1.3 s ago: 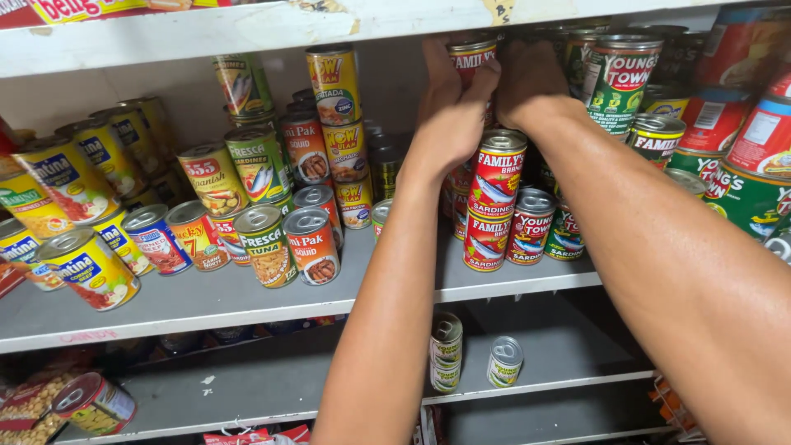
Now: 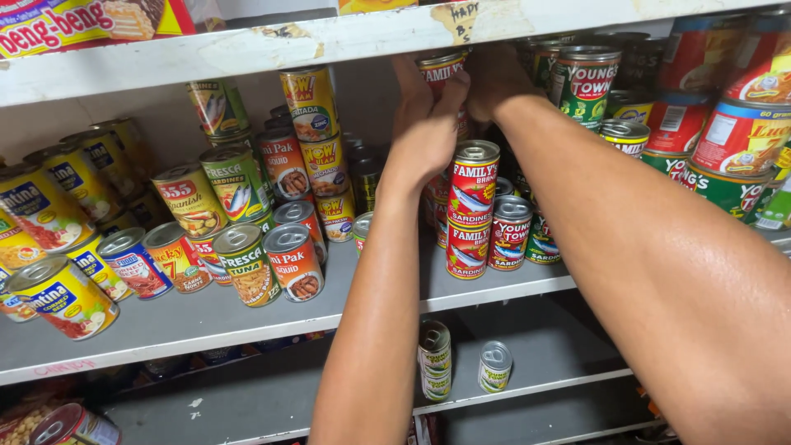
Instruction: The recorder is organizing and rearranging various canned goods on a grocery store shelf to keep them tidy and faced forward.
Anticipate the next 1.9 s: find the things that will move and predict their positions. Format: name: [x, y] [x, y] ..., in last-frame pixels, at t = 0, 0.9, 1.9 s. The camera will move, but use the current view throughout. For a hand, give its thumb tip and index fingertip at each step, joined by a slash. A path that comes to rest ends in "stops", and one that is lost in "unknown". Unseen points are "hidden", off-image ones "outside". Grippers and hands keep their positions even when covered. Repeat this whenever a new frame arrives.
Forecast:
right hand: [481, 112]/[469, 80] [477, 109]/[470, 74] [491, 86]/[473, 93]

